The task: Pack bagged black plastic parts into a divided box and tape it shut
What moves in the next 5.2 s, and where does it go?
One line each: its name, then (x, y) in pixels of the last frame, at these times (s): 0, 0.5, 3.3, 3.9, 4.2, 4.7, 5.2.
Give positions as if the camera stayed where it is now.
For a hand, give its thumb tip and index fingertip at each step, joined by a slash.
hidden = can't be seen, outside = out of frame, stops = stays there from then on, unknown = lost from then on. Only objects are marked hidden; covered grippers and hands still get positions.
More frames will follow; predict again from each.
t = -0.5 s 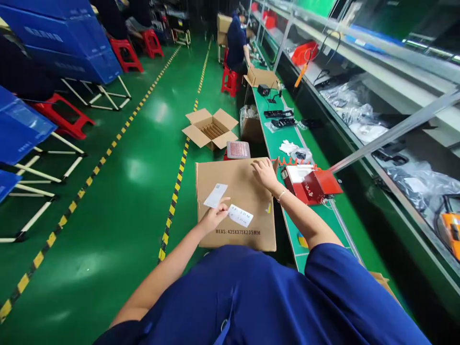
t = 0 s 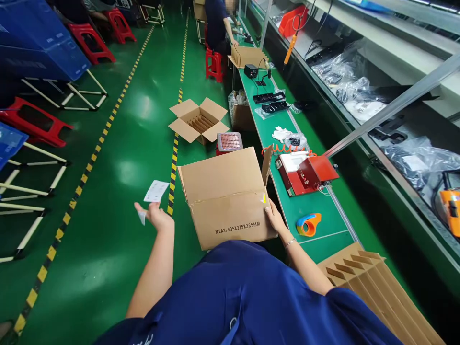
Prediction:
cardboard box with dividers: (226, 201) (227, 199) (240, 198) stops
square white label: (183, 205) (165, 212) (266, 195) stops
narrow white weight label: (201, 202) (176, 193) (260, 213) (261, 202) (267, 209) stops
right hand: (265, 208)/(267, 199) (267, 200)/(264, 195) (268, 198)/(276, 192) (269, 206)/(268, 210) (275, 211)/(277, 216) (275, 207)/(277, 212) (274, 207)/(277, 211)

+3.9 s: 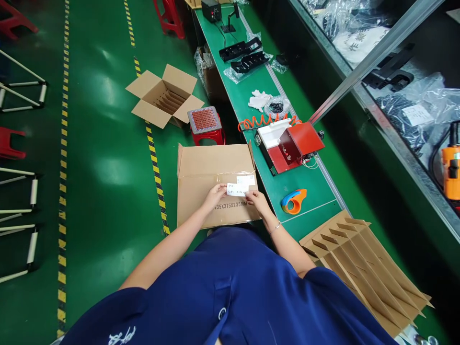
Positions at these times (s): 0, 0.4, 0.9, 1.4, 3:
narrow white weight label: (237, 190) (247, 195) stops
left hand: (227, 188)/(229, 188) (240, 193)/(238, 197) (241, 190)/(238, 192) (241, 190)/(237, 191) (239, 190)/(234, 189)
right hand: (246, 192)/(247, 197) (254, 196)/(258, 201) (256, 191)/(259, 195) stops

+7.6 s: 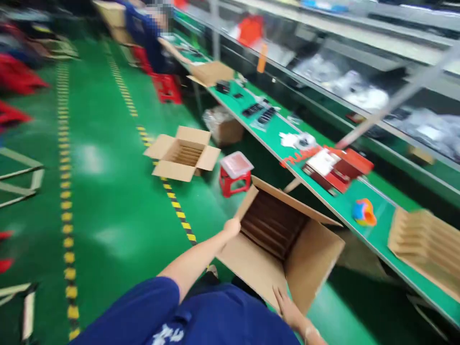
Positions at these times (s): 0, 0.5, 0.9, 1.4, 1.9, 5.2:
cardboard box with dividers: hidden (293, 255) (293, 253) (312, 224) (312, 214) (289, 172)
clear plastic bag: hidden (299, 121) (299, 121) (299, 121) (299, 121) (290, 123)

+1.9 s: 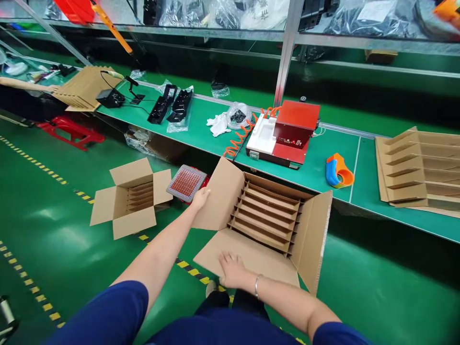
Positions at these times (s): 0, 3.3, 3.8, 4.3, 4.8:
cardboard box with dividers: (262, 225) (235, 195) stops
long black plastic part: (220, 79) (209, 89) (203, 109) (200, 107) (200, 107)
clear plastic bag: (220, 90) (206, 100) (203, 117) stops
left hand: (210, 190)/(212, 190) (198, 95)/(196, 97) (189, 124)/(189, 128) (207, 127)/(210, 131) (206, 138)/(207, 141)

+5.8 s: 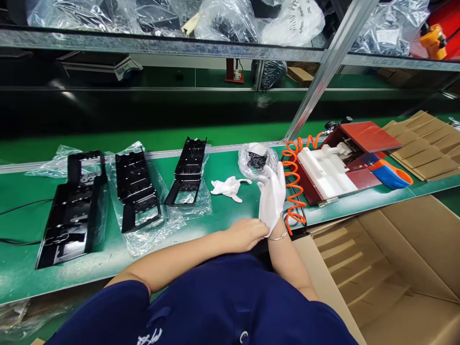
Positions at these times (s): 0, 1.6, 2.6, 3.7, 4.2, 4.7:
long black plastic part: (188, 172) (188, 172) (188, 172) (188, 172) (237, 183) (279, 174)
clear plastic bag: (196, 189) (196, 189) (196, 189) (206, 187) (200, 180) (204, 177)
white glove: (228, 188) (238, 198) (224, 184) hidden hidden hidden
left hand: (265, 241)/(266, 245) (225, 217)/(227, 222) unknown
right hand: (276, 176)/(279, 162) (224, 205)/(224, 195) (206, 228)/(213, 238) (238, 198)/(238, 196) (273, 209)/(276, 218) (331, 210)/(331, 229)

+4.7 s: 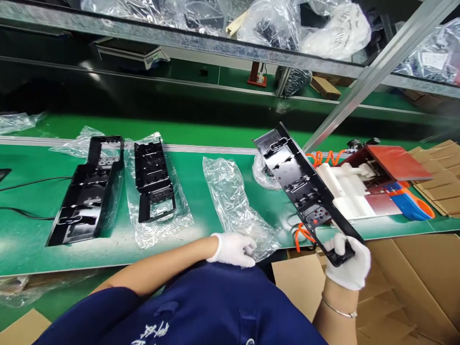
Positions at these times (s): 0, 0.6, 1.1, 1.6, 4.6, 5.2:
long black plastic part: (305, 192) (288, 230) (287, 233) (287, 233) (281, 228) (306, 235)
clear plastic bag: (221, 180) (231, 179) stops
right hand: (350, 236)/(348, 256) (361, 259)/(346, 248) (361, 252)/(341, 246) (359, 249)/(340, 249) (377, 256)/(342, 257) (378, 263)/(341, 245)

